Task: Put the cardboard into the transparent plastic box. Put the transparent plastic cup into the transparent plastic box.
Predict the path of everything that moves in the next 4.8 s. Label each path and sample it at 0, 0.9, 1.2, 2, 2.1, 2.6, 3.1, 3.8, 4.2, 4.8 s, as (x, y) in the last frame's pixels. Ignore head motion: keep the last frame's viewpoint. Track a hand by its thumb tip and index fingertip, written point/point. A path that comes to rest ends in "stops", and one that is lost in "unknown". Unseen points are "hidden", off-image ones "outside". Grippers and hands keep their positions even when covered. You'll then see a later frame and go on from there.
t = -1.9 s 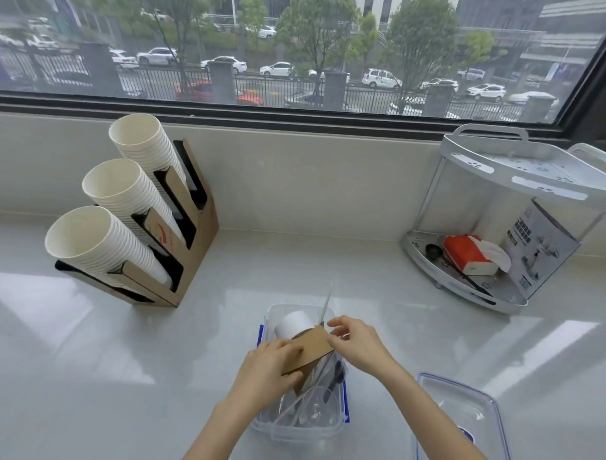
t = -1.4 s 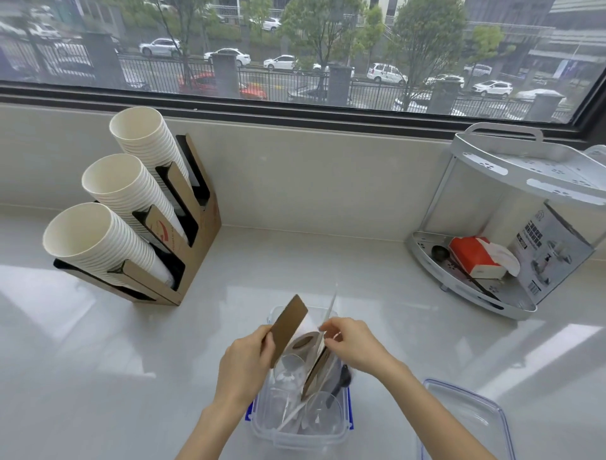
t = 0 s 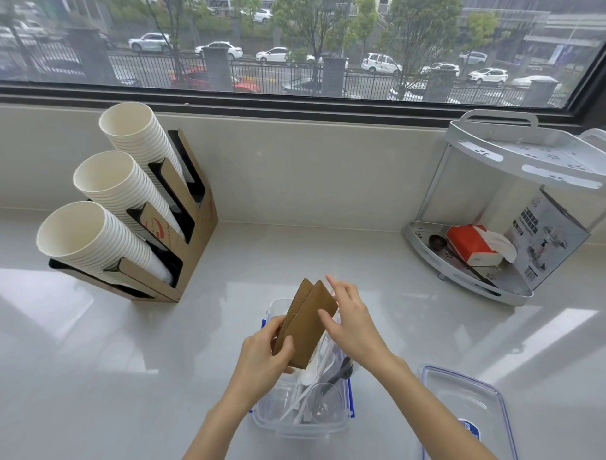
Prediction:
brown cardboard sleeve: (294, 307) (255, 367) (255, 361) (263, 351) (267, 355) (271, 369) (273, 347) (268, 409) stops
clear plastic cup: hidden hidden hidden (293, 362) (295, 362) (299, 361) (303, 347) (308, 319) (295, 338) (283, 345)
clear plastic cup: (277, 400) (277, 400) (277, 400) (277, 400) (277, 400) (277, 400) (277, 400) (300, 344) hidden hidden
left hand: (289, 332)/(301, 319) (255, 348)/(267, 351) (256, 342)/(266, 346) (256, 339)/(257, 351) (260, 340)/(260, 353) (268, 360)/(267, 323) (287, 387)/(286, 383) (300, 351)/(295, 352) (298, 350)/(286, 316) (288, 352)/(275, 320)
right hand: (318, 305)/(320, 272) (266, 348)/(262, 314) (269, 349)/(263, 319) (290, 377)/(293, 369) (293, 374)/(296, 370) (297, 371)/(300, 371) (311, 342)/(304, 340) (320, 316)/(305, 309) (312, 332)/(301, 319) (320, 363)/(317, 366)

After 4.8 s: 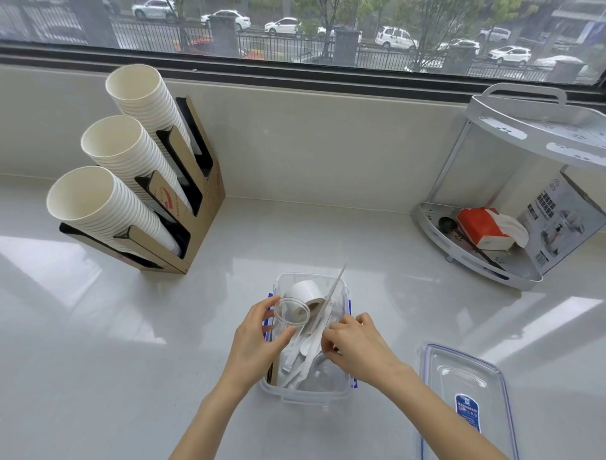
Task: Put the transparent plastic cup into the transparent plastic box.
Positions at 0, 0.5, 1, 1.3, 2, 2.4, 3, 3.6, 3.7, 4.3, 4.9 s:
clear plastic cup: (291, 316) (300, 312) (304, 319) (301, 312) (286, 324) (299, 340) (303, 354) (300, 359) stops
clear plastic cup: (328, 370) (328, 288) (307, 309) hidden hidden hidden hidden hidden hidden hidden hidden
bunch of paper-wrapped straws: (312, 337) (312, 337) (312, 337) (312, 337) (321, 314) (322, 323) (317, 360) stops
black wrapped plastic fork: (337, 351) (337, 351) (337, 351) (337, 351) (353, 336) (364, 339) (327, 362) stops
left hand: (295, 323)/(283, 293) (309, 322)/(298, 294) (316, 329)/(305, 296) (306, 322)/(297, 289) (289, 315)/(278, 290) (305, 326)/(301, 309) (297, 325)/(298, 330) (296, 318)/(299, 308) (295, 310)/(297, 294) (296, 294)/(295, 275) (311, 289)/(311, 287)
right hand: (326, 336)/(323, 339) (339, 271)/(335, 276) (318, 297)/(309, 295) (321, 290)/(311, 291) (307, 359)/(305, 352) (318, 357)/(321, 352) (310, 331)/(306, 317) (311, 319)/(307, 320) (317, 302)/(310, 297) (303, 291)/(305, 281) (330, 280)/(323, 276)

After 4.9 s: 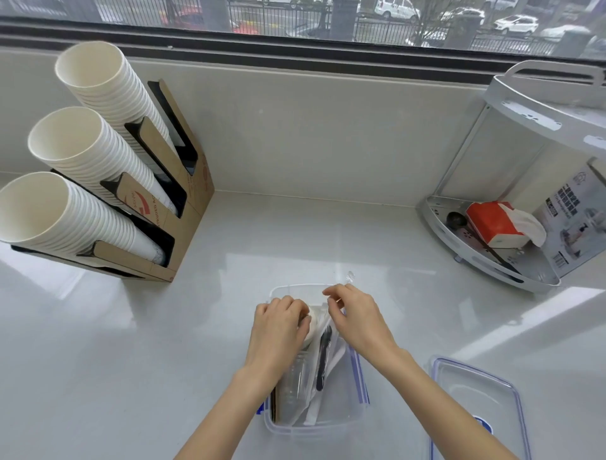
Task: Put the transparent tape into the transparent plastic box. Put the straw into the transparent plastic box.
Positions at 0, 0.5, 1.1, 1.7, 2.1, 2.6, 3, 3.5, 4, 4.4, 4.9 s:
roll of tape: (312, 322) (297, 321) stops
bunch of paper-wrapped straws: (319, 375) (321, 340) (322, 354) (322, 352) (321, 356) (324, 360) (335, 341) (351, 341) (373, 341) (382, 341) (386, 342)
single paper-wrapped straw: hidden hidden hidden hidden hidden hidden (325, 356) (325, 356) (325, 356) (329, 341) (334, 321)
black wrapped plastic fork: (323, 358) (322, 367) (321, 368) hidden hidden hidden (348, 318) (366, 333) (383, 340) (390, 342) (395, 345)
left hand: (309, 305)/(308, 302) (280, 338)/(274, 308) (274, 337)/(272, 306) (281, 338)/(283, 318) (290, 342)/(290, 340) (288, 340)/(291, 339) (291, 345)/(289, 345) (293, 354)/(289, 350) (296, 329)/(298, 314) (334, 346)/(330, 336) (332, 350)/(335, 334)
right hand: (330, 295)/(322, 288) (331, 358)/(330, 341) (320, 338)/(326, 330) (324, 342)/(334, 323) (322, 341)/(331, 326) (325, 341)/(334, 324) (328, 312)/(335, 307) (348, 316)/(351, 315) (371, 326)/(367, 327) (378, 326)/(373, 325) (383, 326)/(380, 325)

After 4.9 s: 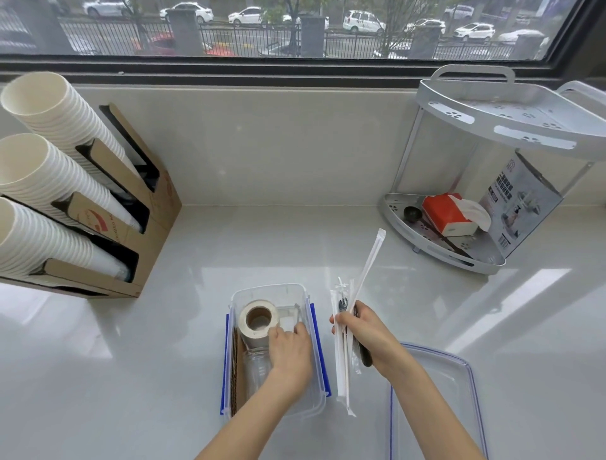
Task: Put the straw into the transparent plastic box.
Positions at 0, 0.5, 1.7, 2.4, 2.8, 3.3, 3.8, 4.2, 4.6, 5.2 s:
bunch of paper-wrapped straws: (344, 332) (335, 333) (293, 319) (249, 290) (260, 294) (227, 285) (213, 291) (281, 324) (281, 355) (288, 355)
single paper-wrapped straw: (296, 318) (291, 295) (293, 313) hidden hidden hidden hidden hidden hidden hidden
black wrapped plastic fork: (357, 336) (352, 334) (330, 331) (293, 335) (289, 339) (286, 348) (333, 352) (333, 337) (338, 354) (342, 352)
white plastic spoon: hidden hidden (319, 272) hidden hidden hidden (300, 300) (302, 276) (311, 295) (299, 296)
left hand: (294, 345)/(297, 330) (284, 310)/(285, 324) (298, 328)/(295, 346) (290, 296)/(276, 297) (299, 300)/(276, 297) (258, 276)/(260, 298) (250, 277)/(251, 298) (311, 321)/(314, 320) (309, 333)/(314, 318) (307, 336)/(311, 342)
right hand: (337, 316)/(333, 315) (329, 311)/(327, 311) (325, 279)/(311, 295) (286, 304)/(281, 317) (284, 316)/(287, 325) (276, 325)/(285, 340) (284, 306)/(292, 309) (288, 300)/(296, 305) (292, 316)/(290, 300) (296, 306)/(281, 301)

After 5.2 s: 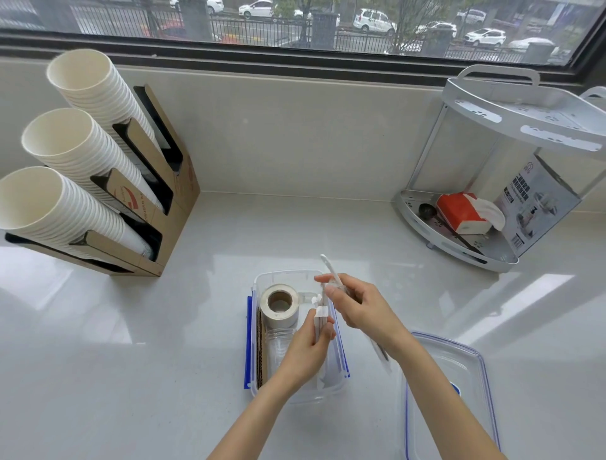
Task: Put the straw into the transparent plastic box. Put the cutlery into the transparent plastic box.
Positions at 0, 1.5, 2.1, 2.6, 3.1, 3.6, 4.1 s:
bunch of paper-wrapped straws: (321, 330) (320, 349) (322, 355) stops
black wrapped plastic fork: (369, 332) (366, 343) (328, 321) (273, 316) (276, 323) (293, 328) (311, 341)
white plastic spoon: (334, 275) (354, 290) (346, 306) (315, 338) (310, 332) (302, 367) (302, 367)
left hand: (330, 318)/(334, 324) (330, 312)/(317, 299) (336, 321)/(329, 324) (267, 306)/(273, 316) (274, 313)/(274, 320) (292, 321)/(285, 298) (322, 336)/(311, 315)
right hand: (325, 287)/(311, 282) (349, 304)/(334, 298) (338, 287)/(327, 291) (313, 321)/(316, 312) (318, 332)/(317, 316) (330, 309)/(326, 296) (334, 319)/(335, 311)

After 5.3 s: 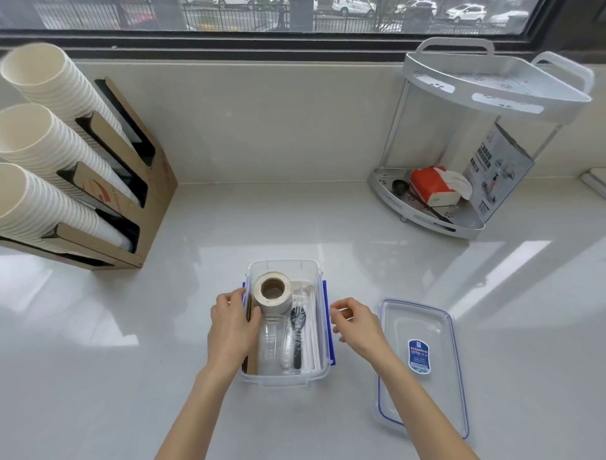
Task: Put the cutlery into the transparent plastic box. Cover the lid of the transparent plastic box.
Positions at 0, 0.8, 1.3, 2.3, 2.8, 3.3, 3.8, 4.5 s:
clear lid with blue rim: (419, 360) (423, 366) (423, 354) (292, 315) (287, 314) stops
left hand: (254, 303)/(244, 286) (387, 355)/(375, 347) (388, 343)/(378, 328) (255, 313)/(245, 295) (251, 312)/(244, 293) (252, 313)/(243, 296) (251, 312)/(233, 306) (251, 313)/(239, 304)
right hand: (333, 307)/(329, 307) (457, 366)/(467, 362) (457, 355)/(464, 346) (327, 310)/(333, 295) (323, 310)/(327, 298) (317, 309)/(334, 300) (317, 309)/(327, 310) (321, 308)/(331, 311)

